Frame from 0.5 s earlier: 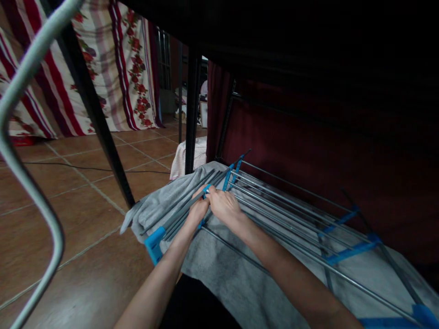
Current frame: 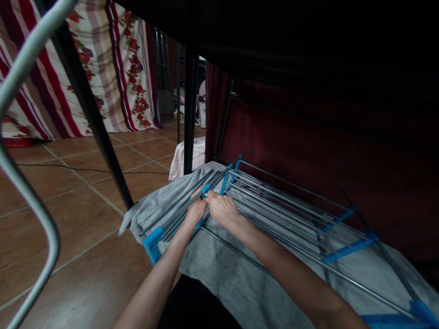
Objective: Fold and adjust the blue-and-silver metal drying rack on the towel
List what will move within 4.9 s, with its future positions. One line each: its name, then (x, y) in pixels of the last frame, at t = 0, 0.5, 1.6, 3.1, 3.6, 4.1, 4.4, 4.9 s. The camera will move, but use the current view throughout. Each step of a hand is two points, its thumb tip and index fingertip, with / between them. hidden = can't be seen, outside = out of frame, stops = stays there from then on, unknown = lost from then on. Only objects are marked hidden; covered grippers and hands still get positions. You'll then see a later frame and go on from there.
silver metal rod: (274, 235) (273, 236) (272, 235) (279, 236) (289, 242) (274, 235) (278, 234) (280, 232)
right hand: (209, 198)/(209, 199) (210, 200)/(209, 201) (209, 201)/(212, 200) (283, 241)/(279, 233) (300, 250)/(297, 250) (305, 255)/(301, 254) (309, 260)/(304, 251) (364, 326)/outside

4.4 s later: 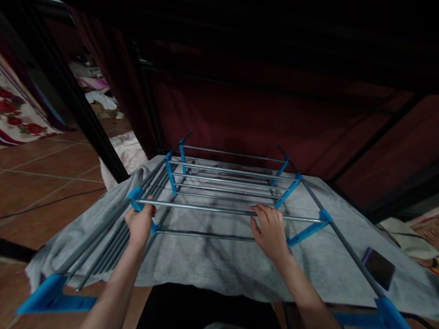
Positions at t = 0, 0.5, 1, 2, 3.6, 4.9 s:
left hand: (153, 199)/(152, 208) (155, 203)/(155, 212) (153, 202)/(153, 211) (160, 199)/(161, 208) (165, 254)/(164, 242) (125, 240)/(124, 240)
right hand: (256, 219)/(252, 212) (301, 242)/(307, 242) (302, 227)/(303, 227) (302, 224)/(306, 225) (270, 249)/(275, 242) (236, 257)/(230, 255)

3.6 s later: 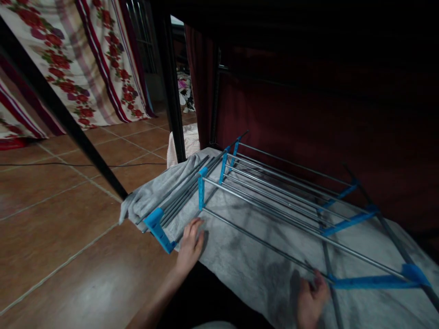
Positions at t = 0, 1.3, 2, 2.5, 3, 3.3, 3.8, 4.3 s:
left hand: (202, 232)/(204, 222) (176, 208)/(175, 207) (177, 204)/(175, 206) (176, 204)/(175, 206) (179, 203)/(174, 203) (179, 203)/(173, 200) (179, 202)/(177, 197) (177, 206)/(175, 199)
right hand: (304, 279)/(312, 274) (261, 267)/(254, 262) stops

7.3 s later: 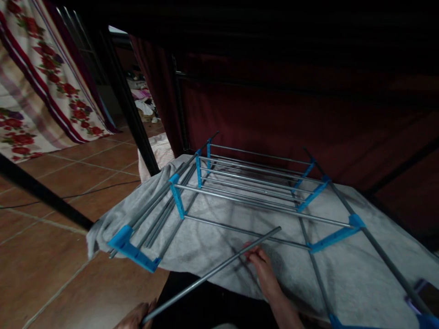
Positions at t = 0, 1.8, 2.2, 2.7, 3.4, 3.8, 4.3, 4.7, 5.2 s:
blue-and-silver metal rack: (244, 196) (244, 196) (244, 196) (244, 196) (247, 200) (247, 201) (248, 202) stops
silver metal rod: hidden (232, 229) (234, 225) (237, 223) (238, 223) (239, 224) (240, 224) stops
right hand: (249, 253)/(246, 251) (271, 243)/(265, 241) (250, 232)/(244, 223) (253, 228)/(247, 223) (248, 228)/(243, 223) (200, 220)/(197, 211) (190, 217)/(185, 210) (182, 217)/(182, 211) (186, 213)/(181, 208)

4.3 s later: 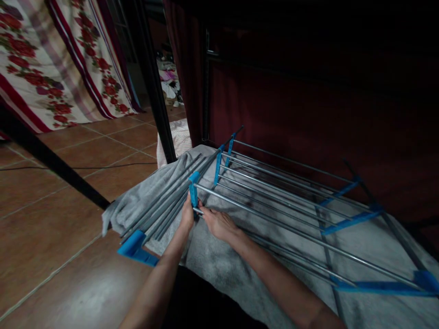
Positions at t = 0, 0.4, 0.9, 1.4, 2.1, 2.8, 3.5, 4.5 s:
right hand: (204, 218)/(199, 208) (196, 215)/(195, 208) (200, 212)/(195, 205) stops

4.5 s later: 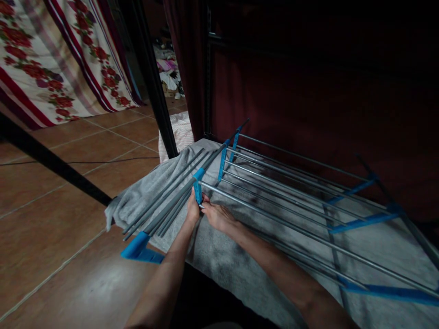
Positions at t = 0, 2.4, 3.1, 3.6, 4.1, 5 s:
blue-and-silver metal rack: (266, 204) (276, 201) (280, 202) (283, 203) (281, 203) (276, 200)
right hand: (203, 210)/(201, 210) (356, 283)/(359, 273) unknown

